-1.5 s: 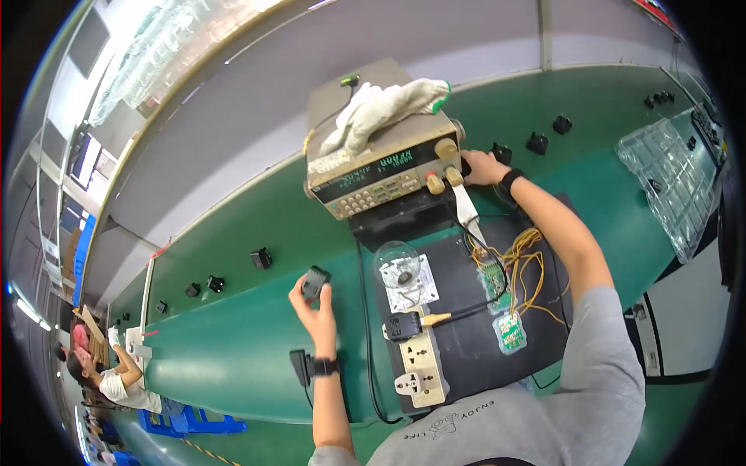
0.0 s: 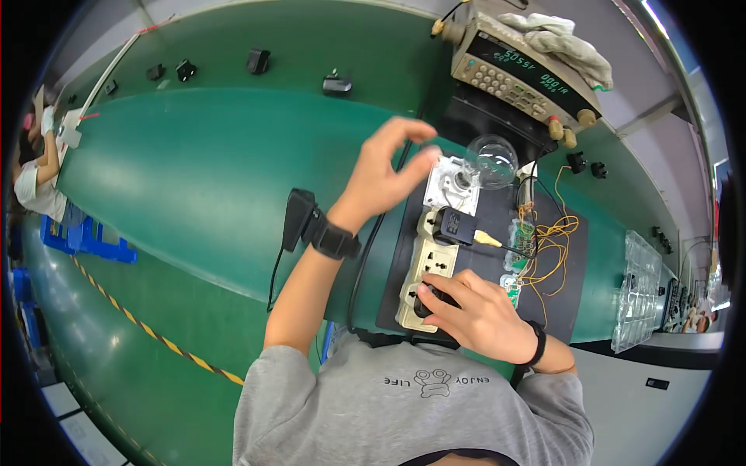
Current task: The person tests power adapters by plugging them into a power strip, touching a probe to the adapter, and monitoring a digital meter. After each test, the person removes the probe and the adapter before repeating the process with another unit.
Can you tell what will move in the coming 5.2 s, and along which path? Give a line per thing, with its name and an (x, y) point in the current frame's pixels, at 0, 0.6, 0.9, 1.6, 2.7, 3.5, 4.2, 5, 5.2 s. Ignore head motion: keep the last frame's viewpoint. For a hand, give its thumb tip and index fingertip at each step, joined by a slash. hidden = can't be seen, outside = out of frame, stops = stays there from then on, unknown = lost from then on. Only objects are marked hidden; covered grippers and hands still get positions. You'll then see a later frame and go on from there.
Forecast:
black power adapter: (456, 226) (462, 231) (503, 265) (362, 115) (356, 73) stops
black power adapter: (431, 301) (440, 303) (440, 303) (440, 303) (440, 303) (440, 303) (443, 301) (467, 183) (394, 109)
black power adapter: (577, 162) (577, 162) (577, 162) (555, 151) (489, 236) (451, 229) (460, 225) stops
yellow test probe with black cable: (486, 239) (478, 299) (464, 309) (474, 306) (474, 306) (474, 306) (491, 242) stops
left hand: (436, 161)/(429, 139) (456, 254)/(464, 216) (482, 290)/(500, 247) (349, 117)/(335, 112) (359, 127)/(329, 111) (379, 133)/(361, 118) (418, 319)/(433, 282) (391, 175)/(395, 151) (364, 107)/(349, 98)
right hand: (436, 321)/(430, 287) (488, 304)/(490, 293) (470, 317)/(473, 308) (526, 156)/(538, 132) (504, 254)/(499, 212) (457, 250)/(452, 213) (492, 251)/(492, 245) (498, 227)/(504, 216) (546, 161)/(550, 150)

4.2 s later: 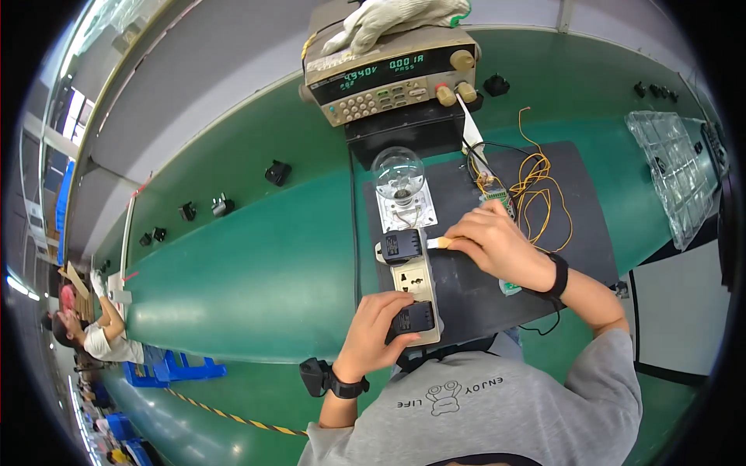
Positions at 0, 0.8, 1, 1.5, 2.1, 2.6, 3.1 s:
black power adapter: (411, 318) (342, 227) (302, 185) (299, 149) (267, 184) stops
black power adapter: (495, 85) (495, 85) (495, 85) (487, 96) (421, 304) (398, 318) (413, 316)
left hand: (419, 337)/(411, 302) (318, 241)/(325, 214) (300, 187)/(290, 184) (306, 154)/(283, 155) (306, 178)/(284, 181) (322, 196)/(312, 193) (421, 263)/(414, 226)
right hand: (455, 246)/(454, 240) (448, 221)/(451, 206) (482, 118)/(480, 104) (491, 113)/(484, 87) (461, 307)/(438, 266) (427, 328)/(400, 306) (432, 312)/(416, 283)

